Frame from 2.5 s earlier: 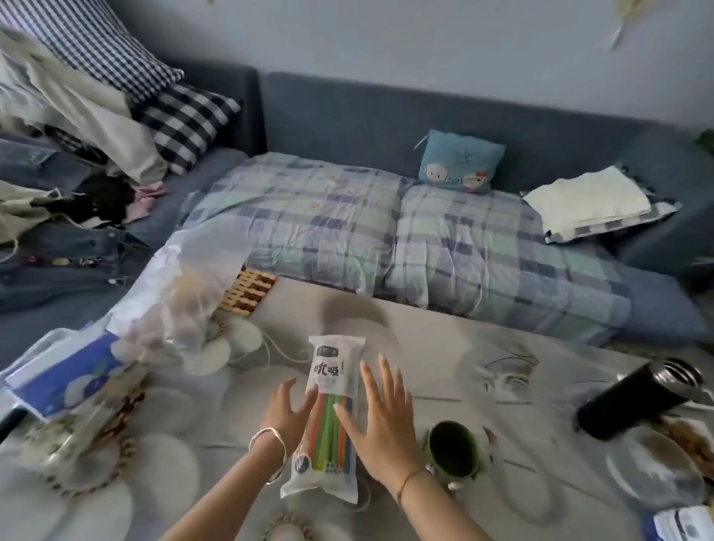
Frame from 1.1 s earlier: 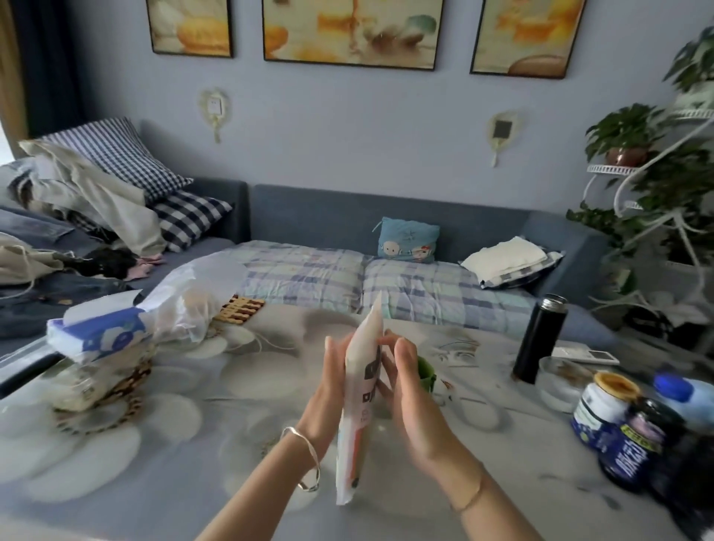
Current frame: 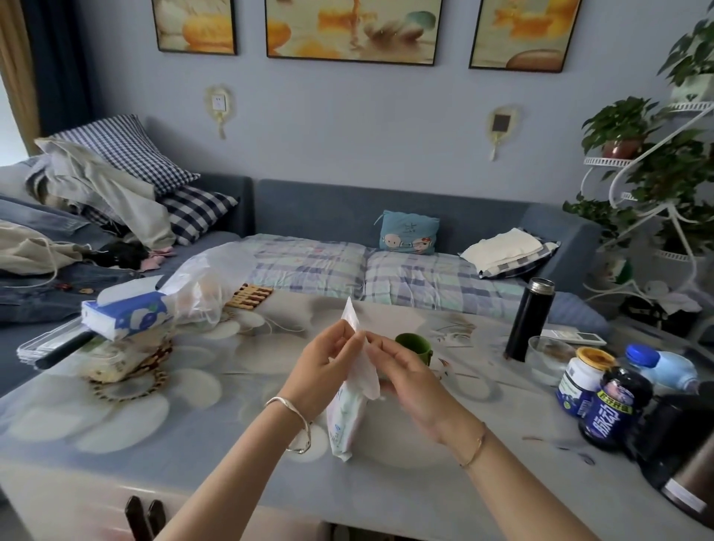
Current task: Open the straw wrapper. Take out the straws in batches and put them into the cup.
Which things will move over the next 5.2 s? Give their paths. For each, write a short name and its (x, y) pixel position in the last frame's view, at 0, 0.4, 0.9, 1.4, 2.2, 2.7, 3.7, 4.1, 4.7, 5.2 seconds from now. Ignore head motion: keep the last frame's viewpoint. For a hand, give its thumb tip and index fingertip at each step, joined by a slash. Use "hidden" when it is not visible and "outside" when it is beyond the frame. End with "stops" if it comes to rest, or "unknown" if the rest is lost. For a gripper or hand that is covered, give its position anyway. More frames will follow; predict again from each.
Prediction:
white plastic straw bag: (350, 390) (346, 393) (347, 386) (335, 318) (295, 328) (285, 338) (283, 356) (289, 354) (297, 349) (287, 337)
bunch of mostly orange straws: hidden hidden hidden hidden hidden hidden (393, 333) (421, 325) (472, 290) (480, 282)
left hand: (367, 332)/(356, 354) (360, 334)/(352, 357) (346, 325)/(346, 344) (302, 294)/(366, 328) (370, 351)/(345, 345) (374, 356)/(358, 344) (334, 333)/(341, 332) (342, 331)/(347, 331) (343, 321)/(344, 320) (340, 320)/(341, 319)
right hand: (368, 343)/(346, 334) (365, 344)/(344, 338) (386, 308)/(372, 310) (366, 283)/(369, 290) (390, 364)/(388, 352) (406, 351)/(387, 350) (421, 316)/(421, 332) (414, 312)/(409, 323) (460, 275)/(453, 288) (470, 270)/(465, 282)

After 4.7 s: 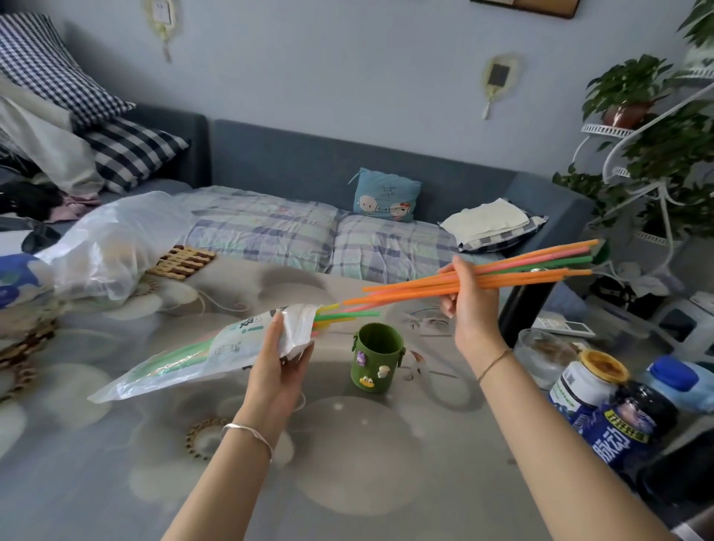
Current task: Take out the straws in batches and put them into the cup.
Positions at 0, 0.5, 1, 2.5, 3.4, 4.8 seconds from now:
white plastic straw bag: (210, 355) (200, 335) (194, 339) (212, 335) (207, 338) (205, 343)
bunch of mostly orange straws: (469, 279) (476, 256) (498, 236) (429, 283) (440, 319) (440, 319)
left hand: (285, 313)/(289, 310) (283, 309)/(286, 306) (283, 315)/(288, 315) (296, 319)/(298, 322) (303, 319)/(303, 320) (310, 314)/(314, 315)
right hand: (454, 257)/(443, 275) (465, 250)/(457, 266) (435, 241)/(443, 255) (400, 308)/(394, 320) (419, 333)/(435, 353) (384, 281)/(385, 313)

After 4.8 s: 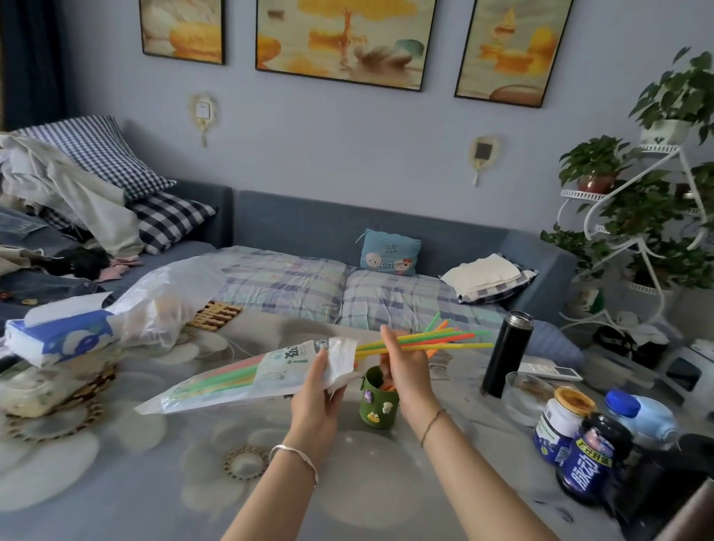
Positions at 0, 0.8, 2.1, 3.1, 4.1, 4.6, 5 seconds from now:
white plastic straw bag: (251, 376) (243, 387) (255, 334) (231, 361) (242, 372) (251, 373) (239, 387)
bunch of yellow and green straws: (407, 344) (426, 332) (420, 343) (420, 343) hidden hidden hidden
bunch of green and pink straws: hidden hidden hidden (359, 356) (373, 343) (397, 350) (435, 340)
left hand: (329, 353)/(331, 355) (311, 365)/(310, 370) (344, 356)/(330, 354) (303, 335)/(308, 346) (306, 340)/(314, 349) (317, 350)/(319, 360) (305, 359)/(305, 374)
right hand: (383, 327)/(385, 351) (417, 327)/(415, 349) (378, 365)/(351, 363) (371, 332)/(371, 348) (377, 320)/(378, 341) (382, 330)/(385, 337) (431, 318)/(428, 335)

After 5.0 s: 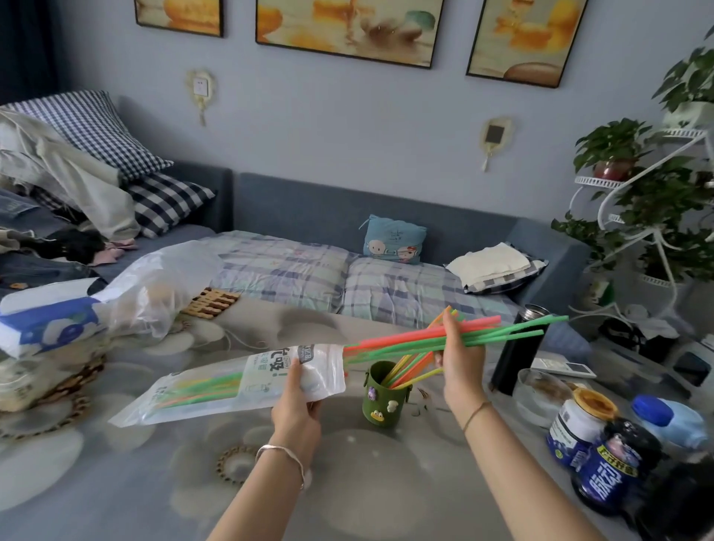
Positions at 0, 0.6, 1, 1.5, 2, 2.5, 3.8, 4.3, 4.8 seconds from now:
white plastic straw bag: (232, 385) (242, 384) (247, 382) (246, 374) (244, 373) (243, 373) (208, 350) (224, 367) (235, 370)
bunch of green and pink straws: (448, 338) (490, 300) (431, 317) (407, 333) (400, 340) (408, 347) hidden hidden hidden
bunch of yellow and purple straws: hidden hidden hidden hidden hidden hidden (365, 374) (392, 356) (410, 344)
left hand: (305, 356)/(305, 370) (311, 359)/(306, 375) (313, 358)/(311, 372) (309, 357)/(309, 362) (308, 355)/(309, 362) (310, 354)/(307, 363) (302, 337)/(297, 341) (310, 344)/(315, 352) (314, 347)/(313, 354)
right hand: (444, 314)/(441, 333) (489, 277)/(483, 307) (418, 302)/(426, 329) (392, 320)/(410, 334) (393, 310)/(411, 306) (409, 303)/(416, 287) (376, 344)/(373, 359) (382, 331)/(374, 355) (400, 320)/(402, 340)

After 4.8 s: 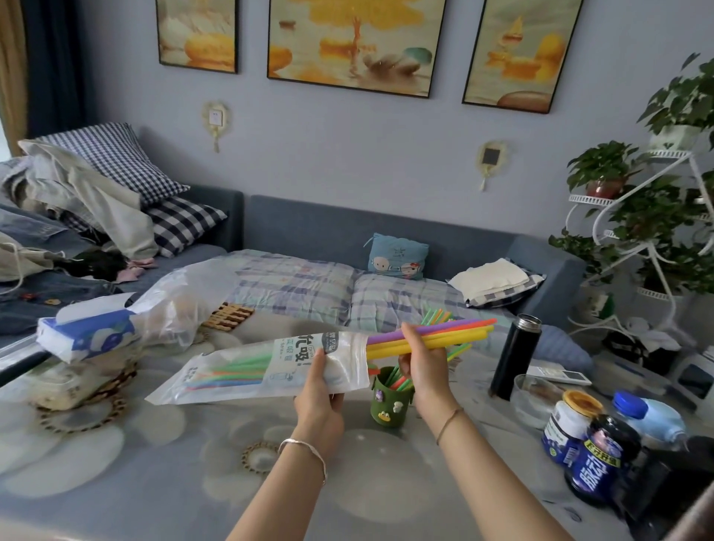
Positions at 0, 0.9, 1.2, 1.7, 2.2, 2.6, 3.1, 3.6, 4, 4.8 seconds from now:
white plastic straw bag: (262, 368) (255, 382) (254, 378) (250, 376) (249, 377) (263, 334) (257, 327) (234, 370) (237, 375) (249, 377)
bunch of yellow and purple straws: (411, 340) (415, 332) (401, 343) (404, 355) (404, 355) hidden hidden hidden hidden hidden
bunch of green, orange and purple straws: hidden hidden hidden hidden hidden hidden hidden (378, 350) (389, 349) (444, 334)
left hand: (330, 348)/(328, 356) (317, 360)/(315, 374) (313, 360)/(309, 366) (311, 360)/(306, 365) (310, 356)/(309, 368) (336, 348)/(327, 348) (330, 333)/(318, 327) (302, 344)/(308, 347) (303, 347)/(306, 351) (313, 355)/(311, 364)
right hand: (403, 324)/(405, 340) (406, 324)/(416, 345) (388, 348)/(400, 361) (402, 317)/(414, 290) (403, 316)/(413, 289) (389, 358)/(362, 358) (391, 356)/(376, 364) (410, 328)/(407, 343) (416, 322)/(413, 338) (437, 314)/(442, 332)

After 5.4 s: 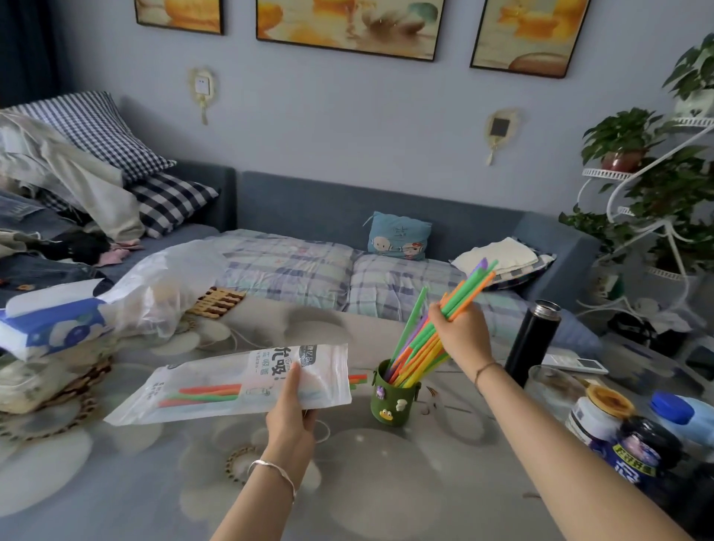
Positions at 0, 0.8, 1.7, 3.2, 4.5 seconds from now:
white plastic straw bag: (234, 385) (232, 387) (235, 383) (198, 381) (234, 392)
bunch of green, orange and purple straws: (444, 318) (405, 341) hidden hidden hidden
bunch of red-orange, pink and green straws: hidden hidden hidden (394, 360) (468, 285)
left hand: (303, 362)/(301, 372) (300, 367)/(297, 373) (303, 361)/(298, 365) (281, 348)/(277, 359) (303, 361)/(302, 374)
right hand: (433, 300)/(440, 327) (399, 302)/(415, 289) (402, 308)/(404, 293) (422, 334)/(420, 361) (443, 279)/(449, 315)

